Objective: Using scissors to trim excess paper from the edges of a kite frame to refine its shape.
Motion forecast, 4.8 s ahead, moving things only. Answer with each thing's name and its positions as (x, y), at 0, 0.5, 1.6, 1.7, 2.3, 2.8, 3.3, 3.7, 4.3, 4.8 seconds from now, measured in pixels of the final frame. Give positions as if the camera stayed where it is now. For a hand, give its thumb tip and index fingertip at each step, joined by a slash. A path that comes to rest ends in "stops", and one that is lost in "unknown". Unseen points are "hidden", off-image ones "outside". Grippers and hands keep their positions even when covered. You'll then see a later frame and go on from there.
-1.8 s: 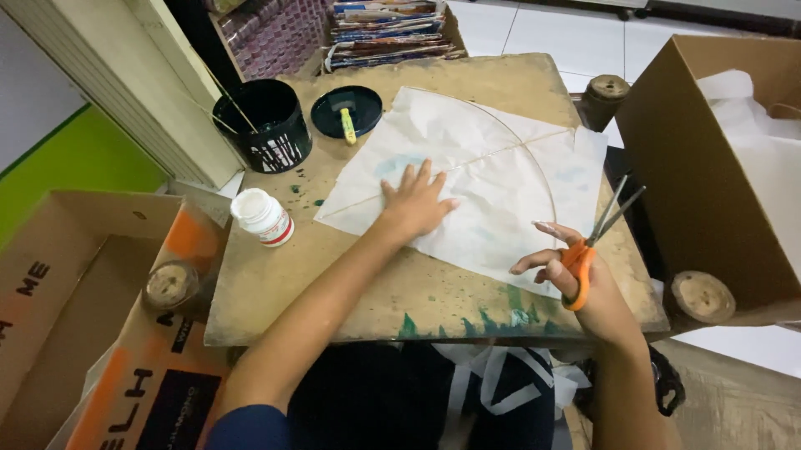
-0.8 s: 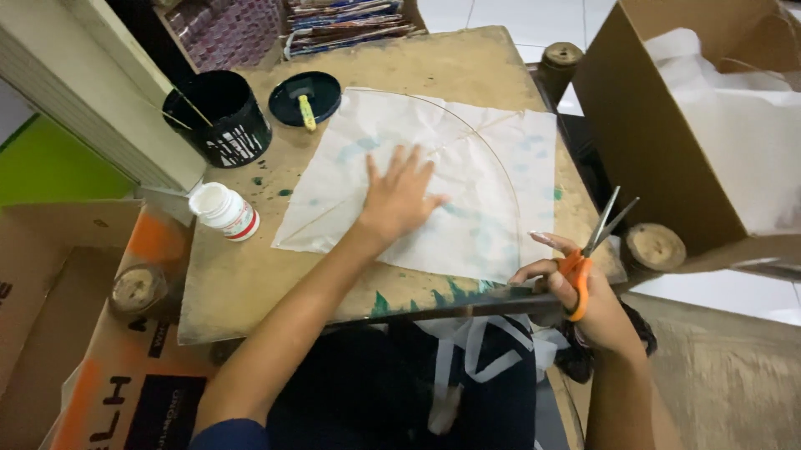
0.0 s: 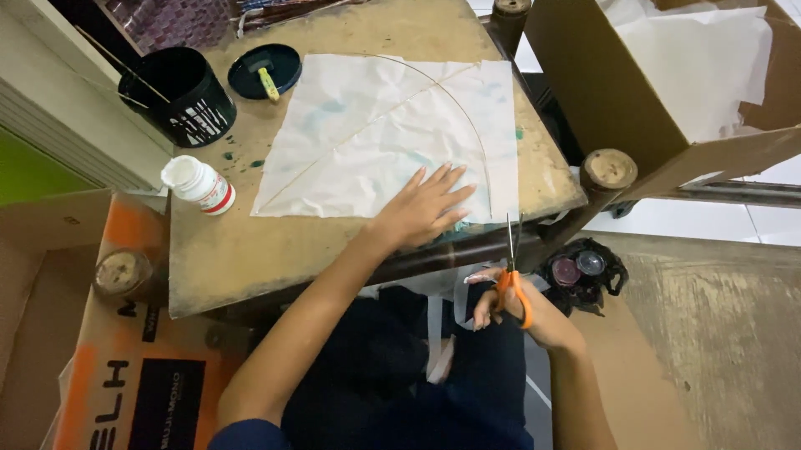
orange-handled scissors: (512, 267) (506, 273) (495, 288) (498, 289) (494, 276) stops
right hand: (508, 291)/(469, 278) (499, 295)/(463, 283) (491, 305)/(458, 304) (492, 304)/(461, 305) (489, 296)/(456, 291) (488, 284)/(466, 298) (484, 282)/(465, 299) (482, 282)/(464, 300) (481, 284)/(465, 301) (483, 285)/(469, 304)

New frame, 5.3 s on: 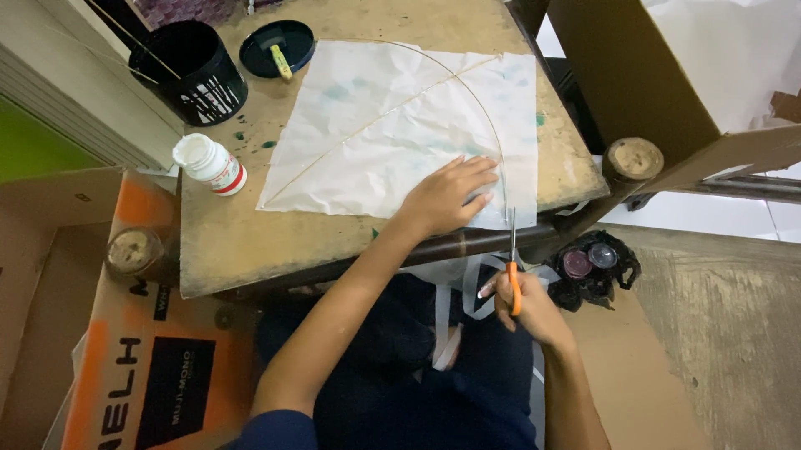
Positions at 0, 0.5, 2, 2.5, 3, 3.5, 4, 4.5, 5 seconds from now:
orange-handled scissors: (513, 260) (512, 257) (513, 257) (514, 253) (513, 249) (513, 243) (514, 240) (512, 237) (513, 231)
right hand: (500, 273)/(483, 294) (502, 271)/(480, 289) (498, 271)/(480, 290) (498, 265)/(482, 286) (497, 261)/(482, 283) (497, 256)/(482, 282) (501, 252)/(487, 284) (498, 246)/(486, 281) (499, 239)/(493, 281)

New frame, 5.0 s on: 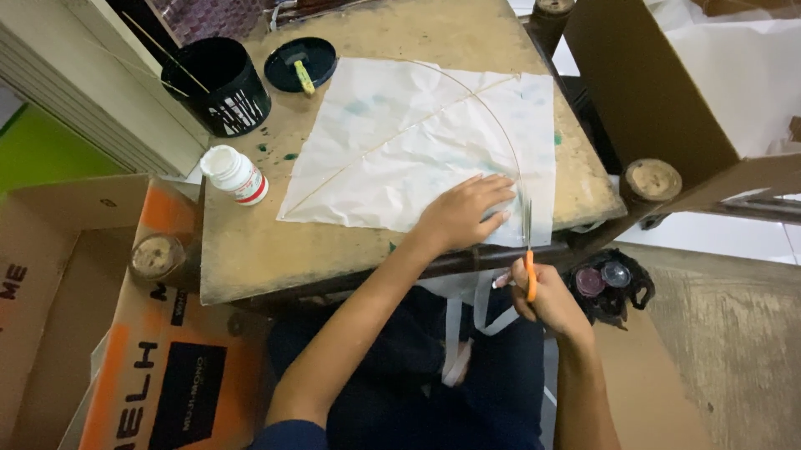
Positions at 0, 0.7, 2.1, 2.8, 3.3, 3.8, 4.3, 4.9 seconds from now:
orange-handled scissors: (528, 249) (529, 246) (526, 268) (526, 270) (526, 270) (525, 265) (526, 259) (525, 254)
white paper kite with bamboo frame: (423, 146) (423, 145) (419, 168) stops
left hand: (508, 215)/(516, 194) (506, 215)/(517, 193) (488, 219)/(496, 177) (486, 216)/(490, 181) stops
right hand: (514, 256)/(507, 298) (519, 251)/(507, 290) (526, 278)/(496, 299) (519, 284)/(490, 302) (512, 283)/(494, 300) (513, 276)/(493, 298) (512, 270)/(494, 295) (510, 262)/(511, 305)

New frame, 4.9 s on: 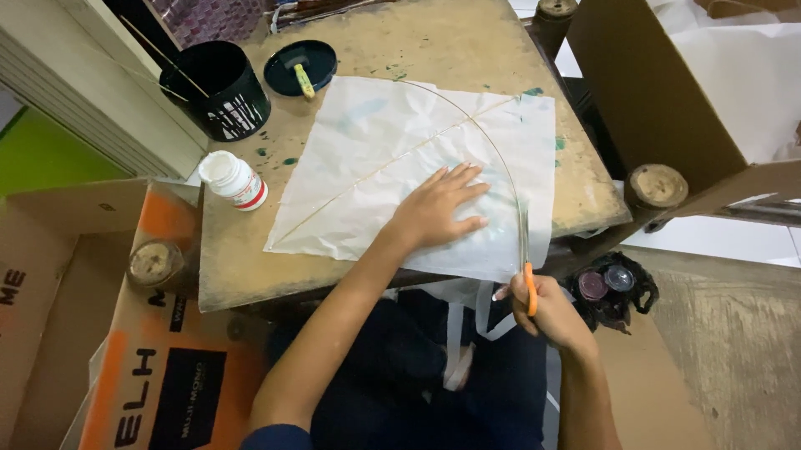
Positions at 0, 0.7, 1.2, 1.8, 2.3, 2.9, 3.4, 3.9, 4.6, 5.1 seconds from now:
white paper kite with bamboo frame: (419, 172) (412, 185) (407, 191) (407, 192) (407, 193) (406, 194) (405, 196) (402, 202) (397, 209) (397, 210)
left hand: (487, 222)/(491, 187) (486, 236)/(488, 199) (482, 227)/(484, 190) (482, 231)/(483, 194) (484, 232)/(483, 195) (481, 232)/(483, 195) (480, 237)/(482, 198) (478, 244)/(481, 203) (476, 241)/(478, 205) (485, 242)/(481, 186)
right hand: (511, 269)/(513, 313) (526, 282)/(506, 315) (520, 281)/(513, 332) (514, 276)/(515, 326) (513, 279)/(516, 324) (513, 275)/(519, 322) (509, 274)/(513, 318) (510, 273)/(512, 319) (505, 278)/(505, 317) (505, 282)/(509, 318)

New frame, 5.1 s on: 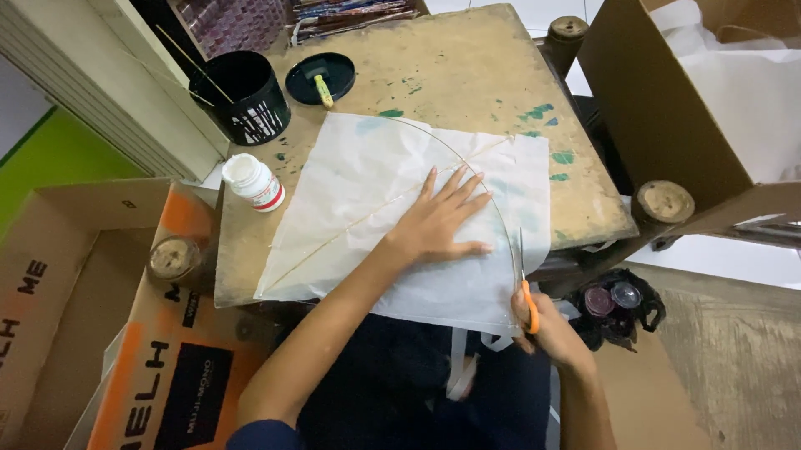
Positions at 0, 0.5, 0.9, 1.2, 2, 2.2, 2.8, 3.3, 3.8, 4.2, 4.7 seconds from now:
orange-handled scissors: (523, 279) (521, 279) (521, 281) (521, 280) (528, 277) (526, 274) (524, 273) (523, 270) (524, 277) (525, 289) (529, 305)
white paper kite with bamboo frame: (408, 216) (407, 219) (407, 220) (407, 224) (407, 221) (406, 221) (406, 221) (406, 221) (405, 227) (407, 236) (411, 241)
left hand: (493, 251)/(490, 197) (492, 257)/(493, 201) (493, 259)/(492, 206) (494, 260)/(492, 210) (493, 252)/(494, 204) (492, 253)/(494, 204) (491, 253)/(493, 204) (491, 254)/(491, 204) (490, 261)/(492, 209) (493, 275)/(494, 220) (496, 285)/(500, 230)
right hand: (512, 291)/(514, 327) (510, 292)/(509, 328) (510, 293)/(511, 329) (513, 291)/(509, 328) (518, 288)/(526, 320) (517, 285)/(525, 322) (512, 288)/(523, 322) (510, 285)/(519, 324) (512, 289)/(515, 326) (514, 298)/(527, 347) (515, 319)/(526, 358)

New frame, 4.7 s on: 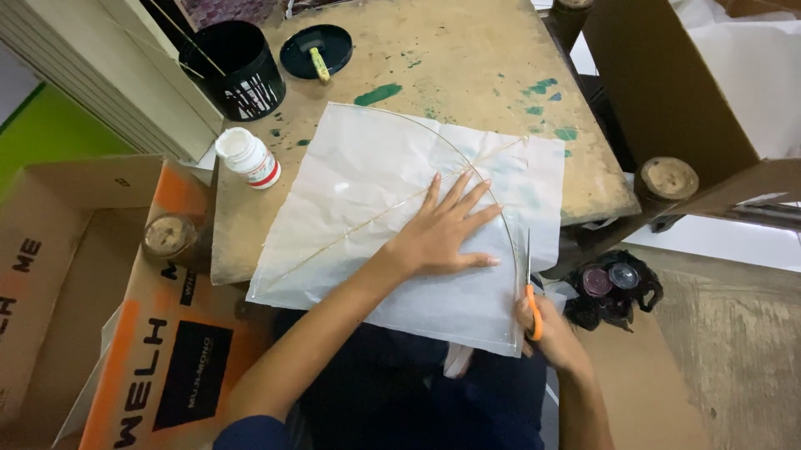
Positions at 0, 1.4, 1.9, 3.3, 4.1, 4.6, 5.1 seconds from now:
white paper kite with bamboo frame: (411, 219) (414, 225) (412, 226) (411, 228) (411, 231) stops
left hand: (495, 263)/(501, 208) (496, 269)/(500, 211) (497, 272)/(502, 214) (495, 274)/(500, 216) (494, 278)/(500, 218) (493, 283)/(500, 223) (499, 276)/(503, 216)

